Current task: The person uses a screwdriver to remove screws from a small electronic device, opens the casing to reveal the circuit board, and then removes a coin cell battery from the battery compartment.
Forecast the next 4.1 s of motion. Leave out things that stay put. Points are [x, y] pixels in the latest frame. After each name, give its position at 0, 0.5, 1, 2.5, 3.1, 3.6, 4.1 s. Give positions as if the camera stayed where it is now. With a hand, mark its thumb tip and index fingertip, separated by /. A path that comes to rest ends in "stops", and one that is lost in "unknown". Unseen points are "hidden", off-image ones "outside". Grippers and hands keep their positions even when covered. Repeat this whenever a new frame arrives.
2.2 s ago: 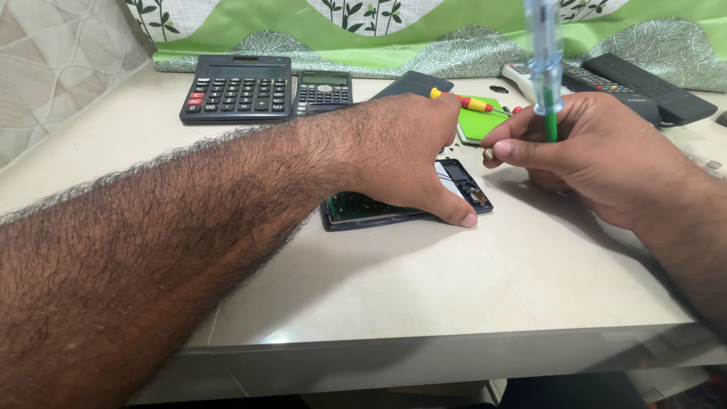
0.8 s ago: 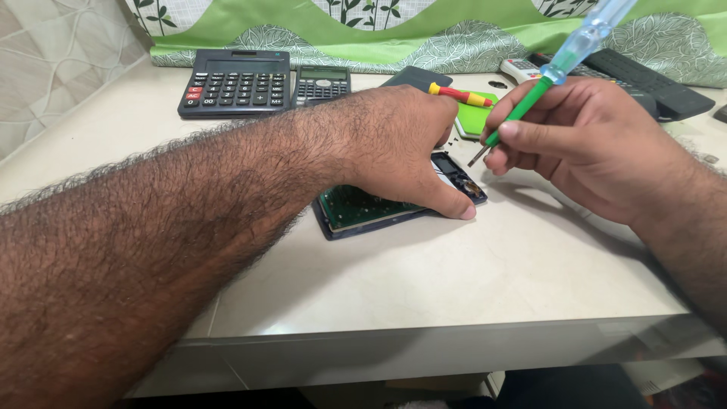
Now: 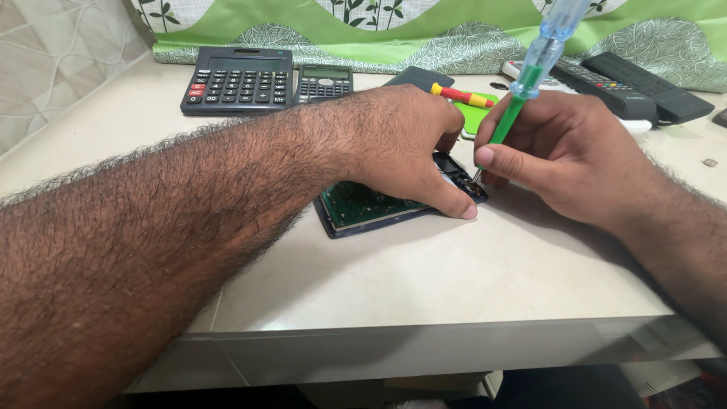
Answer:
green screwdriver with clear blue handle: [527, 82] [531, 69] [561, 61] [554, 85] [558, 84] [552, 87] [552, 94]
opened calculator with exposed circuit board: [398, 200] [398, 195] [397, 180] stops
left hand: [464, 219]/[430, 153] [462, 220]/[402, 162] [448, 201]/[415, 142] [442, 193]/[424, 119] [442, 192]/[419, 125] stops
right hand: [484, 153]/[475, 146] [495, 137]/[482, 137] [511, 122]/[498, 115] [492, 141]/[485, 144] [495, 140]/[486, 142] [493, 145]/[484, 147] [492, 148]/[481, 151]

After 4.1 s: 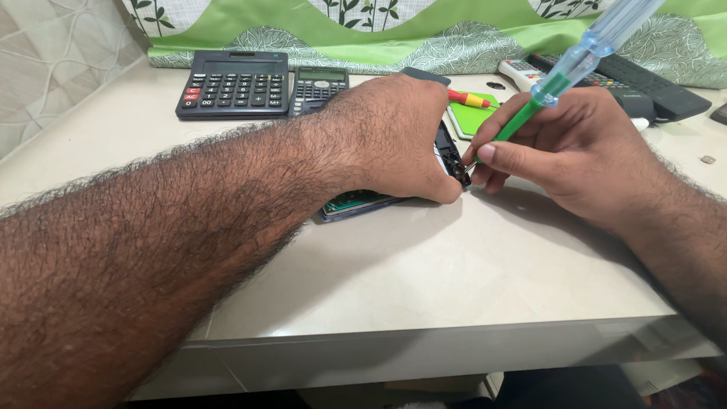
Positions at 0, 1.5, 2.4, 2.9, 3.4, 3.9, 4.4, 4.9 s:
green screwdriver with clear blue handle: [548, 94] [550, 101] [548, 86] [544, 93] [540, 92] [539, 89] [541, 88] [535, 83]
left hand: [442, 196]/[414, 127] [445, 199]/[398, 161] [447, 203]/[404, 156] [444, 202]/[405, 152] stops

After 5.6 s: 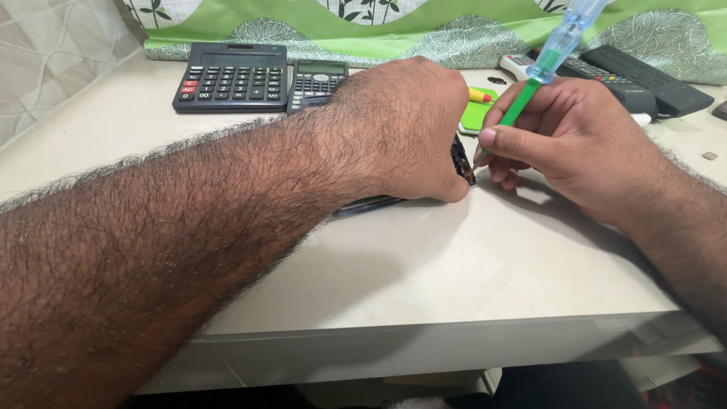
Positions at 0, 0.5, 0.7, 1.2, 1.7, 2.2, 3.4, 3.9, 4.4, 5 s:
left hand: [444, 192]/[411, 143] [444, 193]/[407, 141] [443, 192]/[408, 143] [447, 194]/[407, 143] [453, 200]/[399, 161] [455, 203]/[404, 160] [458, 203]/[403, 170] [455, 202]/[406, 167] stops

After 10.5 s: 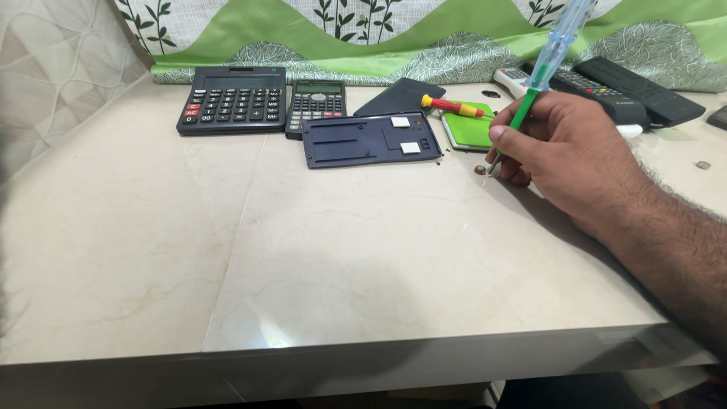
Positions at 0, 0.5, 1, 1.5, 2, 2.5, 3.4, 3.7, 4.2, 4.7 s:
green screwdriver with clear blue handle: [538, 83] [535, 83] [560, 64] [573, 56] [534, 95] [539, 112] [542, 115] [537, 118] [547, 131] [546, 133]
opened calculator with exposed circuit board: hidden hidden [476, 64] [421, 143] [418, 151] [402, 161] [399, 165] stops
right hand: [498, 128]/[497, 137] [494, 128]/[494, 138] [511, 103]/[506, 109] [504, 103]/[499, 99] [475, 141]/[471, 141] [473, 153]/[467, 149] [471, 152]/[472, 149] [470, 156]/[468, 152] [472, 167]/[461, 158] [477, 168]/[466, 161]

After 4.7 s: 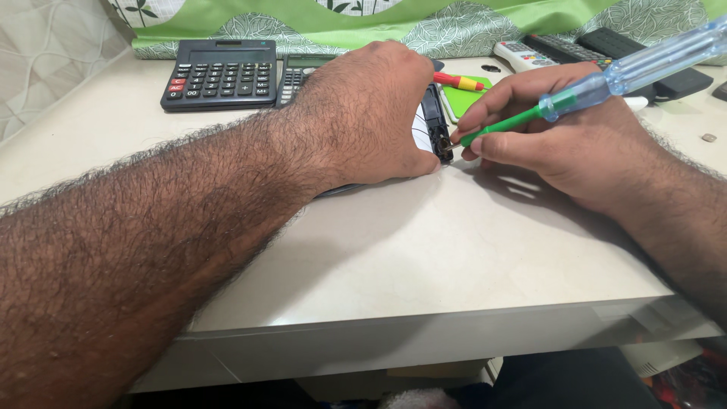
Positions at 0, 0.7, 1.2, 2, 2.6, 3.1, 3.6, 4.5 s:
green screwdriver with clear blue handle: [557, 105] [558, 98] [566, 97] [567, 90] [555, 86] [565, 65] [562, 65] [546, 57]
opened calculator with exposed circuit board: [400, 142] [401, 141] [398, 145] [390, 155] [392, 159] [393, 160] [388, 166] [387, 185]
left hand: [429, 170]/[405, 90] [429, 168]/[407, 91] [433, 171]/[408, 92] [429, 173]/[386, 133] [440, 175]/[397, 130] [437, 173]/[402, 126] [436, 174]/[392, 139] [447, 180]/[390, 143]
right hand: [481, 142]/[470, 135] [478, 139]/[469, 132] [482, 139]/[473, 129] [485, 132]/[476, 120] [481, 138]/[475, 127] [490, 112]/[486, 113] [495, 116]/[493, 124] [487, 107]/[489, 113]

